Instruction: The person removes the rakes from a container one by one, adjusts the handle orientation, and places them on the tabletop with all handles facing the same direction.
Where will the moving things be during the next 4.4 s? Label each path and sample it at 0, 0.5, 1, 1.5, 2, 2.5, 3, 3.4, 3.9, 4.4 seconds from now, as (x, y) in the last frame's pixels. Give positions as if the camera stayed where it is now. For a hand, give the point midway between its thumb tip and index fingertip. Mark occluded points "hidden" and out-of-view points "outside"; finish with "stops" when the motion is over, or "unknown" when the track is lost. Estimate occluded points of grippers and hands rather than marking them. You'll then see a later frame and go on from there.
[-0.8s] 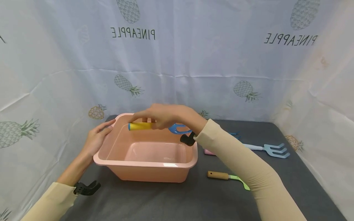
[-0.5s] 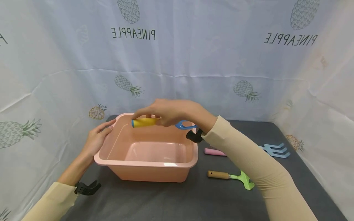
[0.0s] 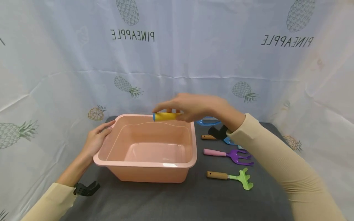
blue rake with yellow handle: (187, 119) (216, 117) (236, 121) (264, 136) (276, 159) (277, 169) (276, 172) stops
right hand: (162, 118) (191, 114) (215, 117) (243, 130) (255, 152) (258, 163) (256, 167) (255, 168) (254, 168) (254, 155)

